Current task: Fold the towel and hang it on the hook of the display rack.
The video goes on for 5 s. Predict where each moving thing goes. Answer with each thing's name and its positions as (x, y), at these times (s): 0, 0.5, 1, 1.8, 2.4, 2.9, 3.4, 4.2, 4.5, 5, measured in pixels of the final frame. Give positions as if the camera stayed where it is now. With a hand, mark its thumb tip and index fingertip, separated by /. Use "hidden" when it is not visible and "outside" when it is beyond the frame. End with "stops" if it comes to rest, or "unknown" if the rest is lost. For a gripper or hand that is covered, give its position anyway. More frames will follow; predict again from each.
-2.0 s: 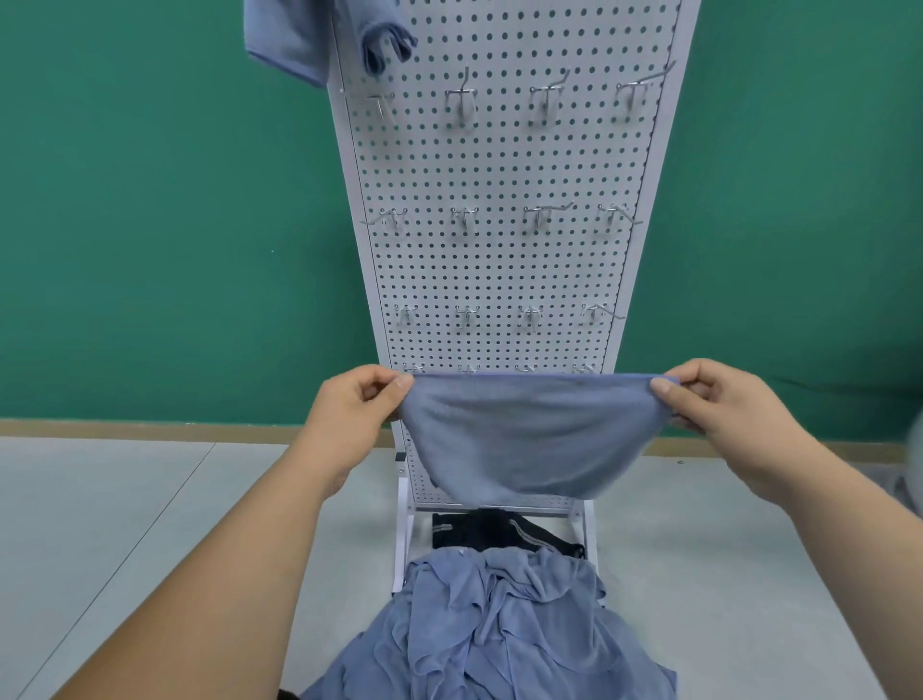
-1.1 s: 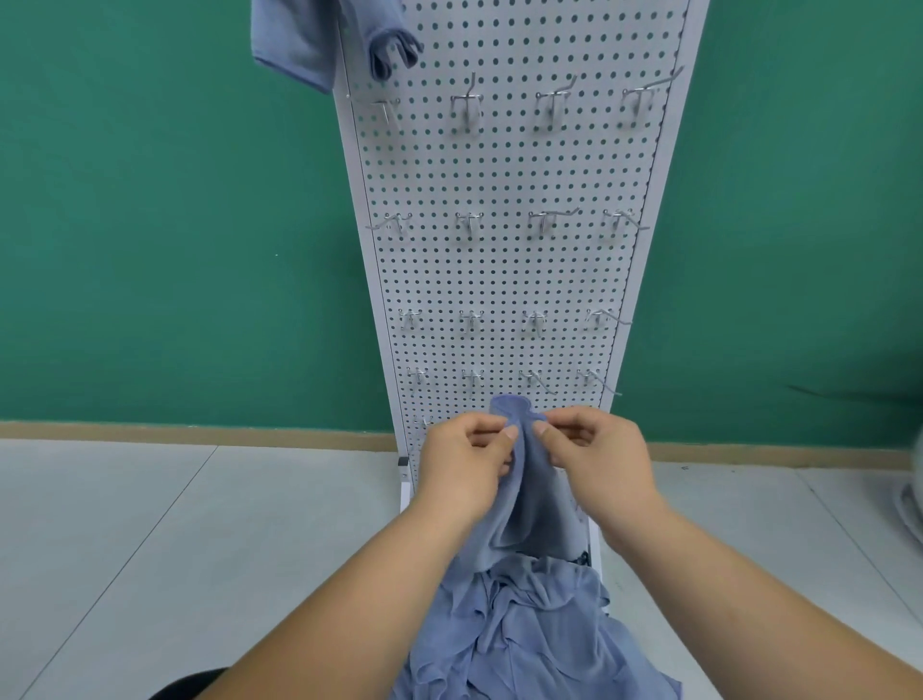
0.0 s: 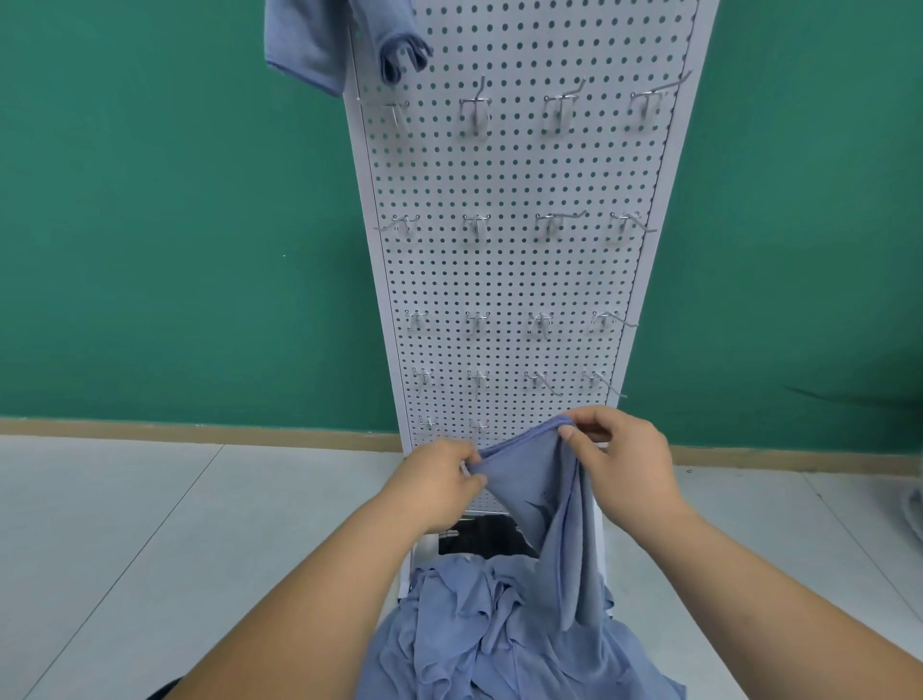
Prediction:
blue towel: (552, 498) (514, 474) (537, 523) (507, 464) (532, 488) (537, 466) (542, 446) (534, 488) (534, 454) (522, 434)
left hand: (481, 473)/(479, 471) (481, 443)/(476, 433) (515, 462)/(508, 426) (418, 386)/(420, 389) (431, 453)/(415, 421) (450, 464)/(451, 435) (439, 416)/(432, 428) (465, 444)/(449, 450) (517, 460)/(508, 454) (514, 442)/(515, 422)
right hand: (566, 427)/(563, 426) (584, 437)/(583, 434) (547, 449)/(546, 446) (598, 500)/(617, 497) (622, 450)/(637, 411) (619, 465)/(620, 427) (635, 427)/(630, 421) (592, 453)/(609, 457) (534, 468)/(553, 457) (529, 441)/(542, 416)

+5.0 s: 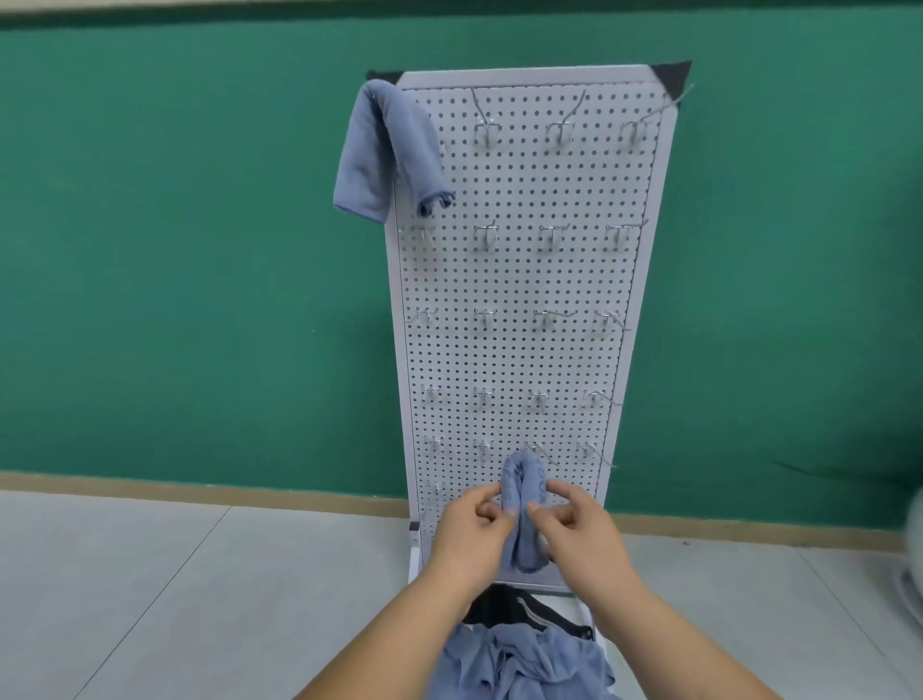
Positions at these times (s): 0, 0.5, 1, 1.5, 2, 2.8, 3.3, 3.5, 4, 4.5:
blue towel: (524, 498) (503, 379) (481, 105) (472, 57) (480, 113) hidden hidden hidden (472, 231) (472, 231)
blue towel: hidden hidden hidden hidden hidden hidden hidden (490, 674) (499, 615) (553, 610)
left hand: (517, 506)/(518, 487) (499, 403)/(491, 369) (447, 145)/(437, 102) (435, 96)/(447, 73) (460, 175)/(437, 121) (445, 672)/(454, 637) outside/(468, 678) (456, 637)/(482, 634) (483, 519)/(488, 520) (521, 502)/(515, 514)
right hand: (530, 504)/(541, 483) (516, 399)/(522, 367) (522, 118)/(519, 87) (514, 76)/(502, 60) (513, 176)/(518, 133) (555, 686)/(539, 644) outside/(518, 669) (512, 687)/(510, 642) (512, 547)/(512, 561) (551, 513)/(564, 536)

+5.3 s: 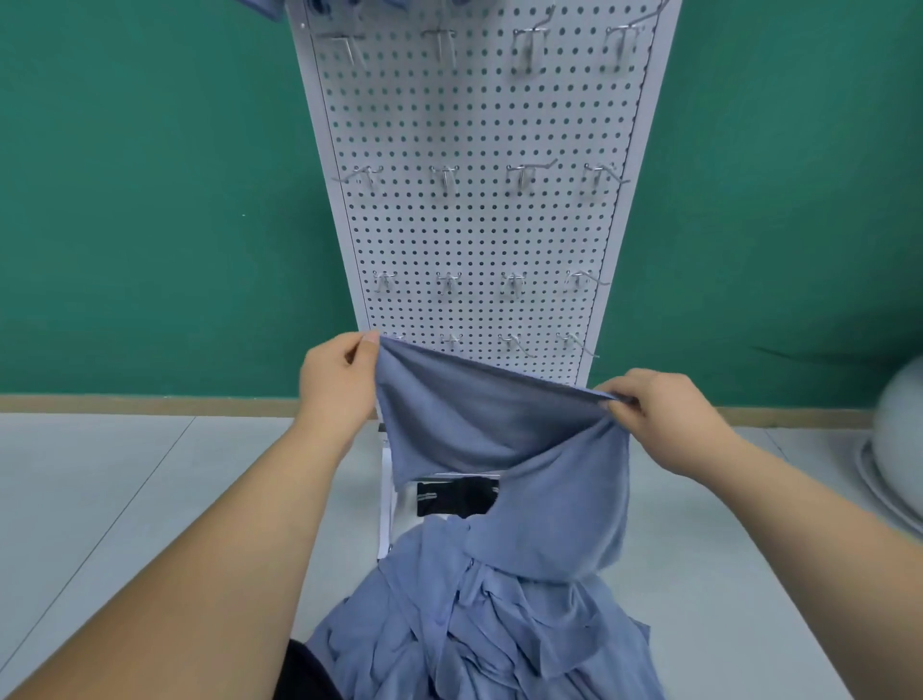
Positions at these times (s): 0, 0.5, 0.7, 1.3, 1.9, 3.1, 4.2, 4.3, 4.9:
blue towel: (519, 440) (482, 459) (520, 484) (516, 497) (513, 491) (518, 501) (495, 468) (502, 464) (510, 438)
left hand: (368, 332)/(375, 359) (350, 355)/(363, 371) (467, 409)/(476, 387) (456, 414)/(467, 421) (461, 403)/(460, 409) (526, 411)/(530, 395) (432, 370)/(431, 373) (418, 364)/(418, 367) (404, 376)/(404, 374)
right hand: (611, 403)/(600, 410) (601, 413)/(606, 419) (565, 408)/(570, 414) (562, 422)/(568, 431) (570, 421)/(575, 424) (539, 419)/(557, 421) (593, 436)/(603, 431) (608, 431)/(615, 428) (629, 381)/(635, 383)

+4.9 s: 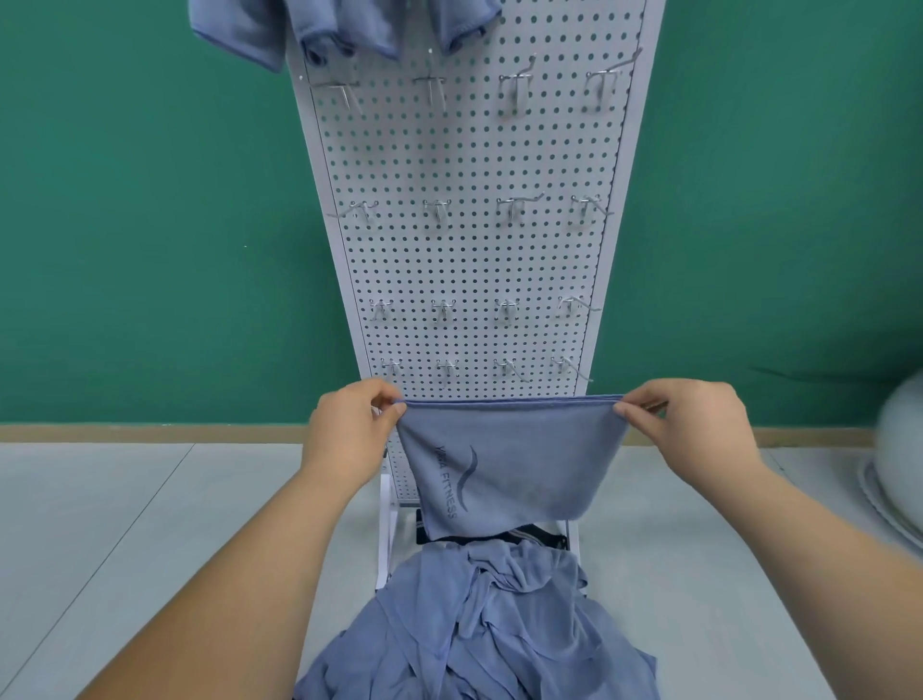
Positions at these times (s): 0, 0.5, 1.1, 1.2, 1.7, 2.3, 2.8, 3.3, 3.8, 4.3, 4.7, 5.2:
blue towel: (505, 465) (506, 485) (533, 422) (533, 451) (514, 505) (511, 538) (523, 498) (499, 478) (510, 498) (489, 478) (471, 503) (495, 460)
left hand: (399, 403)/(399, 402) (376, 402)/(382, 404) (400, 378)/(405, 385) (408, 395)/(409, 403) (507, 434)/(501, 434) (498, 442)/(516, 442) (458, 458)/(469, 443) (464, 442)/(466, 436) (491, 441)/(488, 401) (476, 393)/(478, 393) (505, 435)/(509, 431) (448, 367)/(454, 370)
right hand: (621, 406)/(627, 408) (604, 425)/(622, 434) (641, 364)/(641, 376) (629, 385)/(631, 398) (531, 431)/(530, 433) (510, 450)/(504, 442) (542, 435)/(535, 437) (568, 440)/(564, 444) (545, 419)/(542, 428) (550, 501)/(547, 501) (505, 498)/(498, 435) (531, 527)/(530, 494)

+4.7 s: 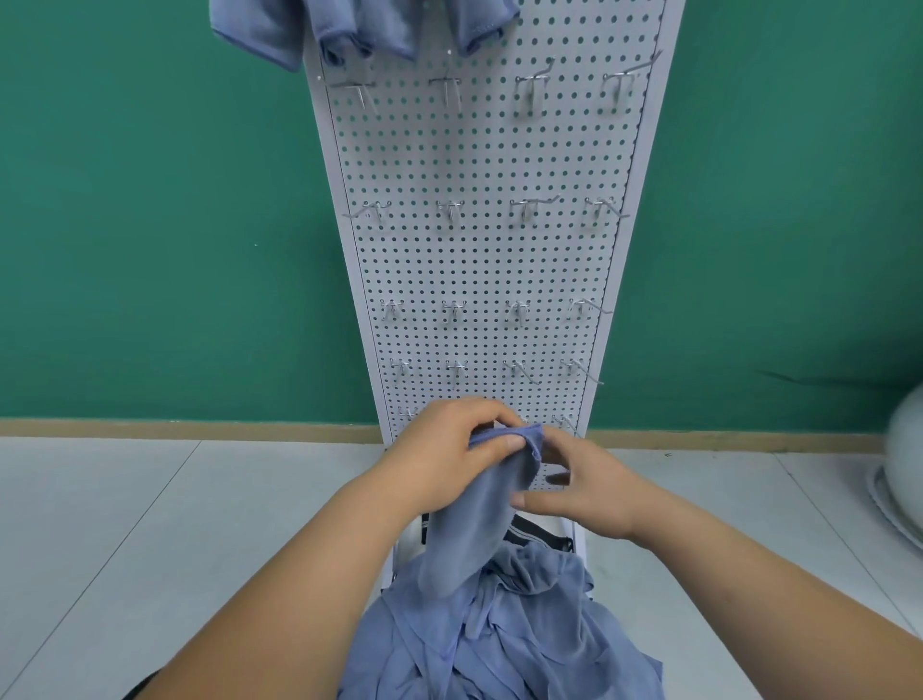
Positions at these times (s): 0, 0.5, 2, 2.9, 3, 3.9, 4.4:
blue towel: (483, 505) (508, 462) (533, 487) (560, 459) (554, 468) (533, 443) (540, 449)
left hand: (518, 438)/(522, 433) (462, 369)/(467, 372) (532, 458)/(504, 405) (454, 429)/(435, 418) (448, 443)/(413, 407) (437, 415)/(432, 430) (443, 441)/(428, 437)
right hand: (517, 500)/(510, 437) (542, 530)/(541, 496) (574, 412)/(554, 381) (659, 420)/(644, 399) (652, 431)/(638, 413) (631, 432)/(630, 443) (631, 442)/(635, 441)

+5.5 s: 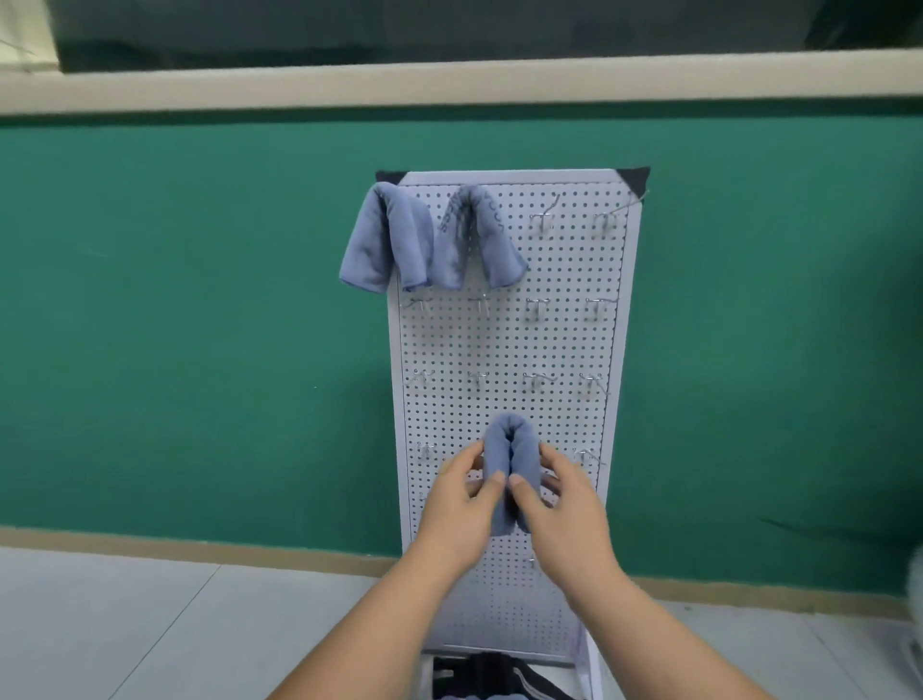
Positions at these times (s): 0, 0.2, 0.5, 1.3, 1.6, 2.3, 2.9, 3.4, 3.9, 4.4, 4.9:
blue towel: (511, 459) (514, 390) (533, 278) (550, 220) (548, 226) hidden hidden hidden hidden (550, 277) (550, 277)
blue towel: hidden hidden hidden hidden hidden hidden hidden hidden outside (500, 639) (554, 661)
left hand: (500, 473)/(504, 443) (504, 404)/(510, 372) (516, 301)/(525, 271) (523, 239)/(537, 239) (541, 265)/(519, 225) outside/(472, 660) outside outside (477, 654)/(481, 659) (461, 511)/(476, 512) (512, 558)/(503, 581)
right hand: (514, 474)/(526, 439) (524, 408)/(523, 383) (556, 300)/(544, 283) (572, 241)/(569, 241) (555, 275)/(564, 254) outside/(539, 690) outside outside outside/(487, 647) (519, 525)/(517, 548) (566, 575)/(579, 602)

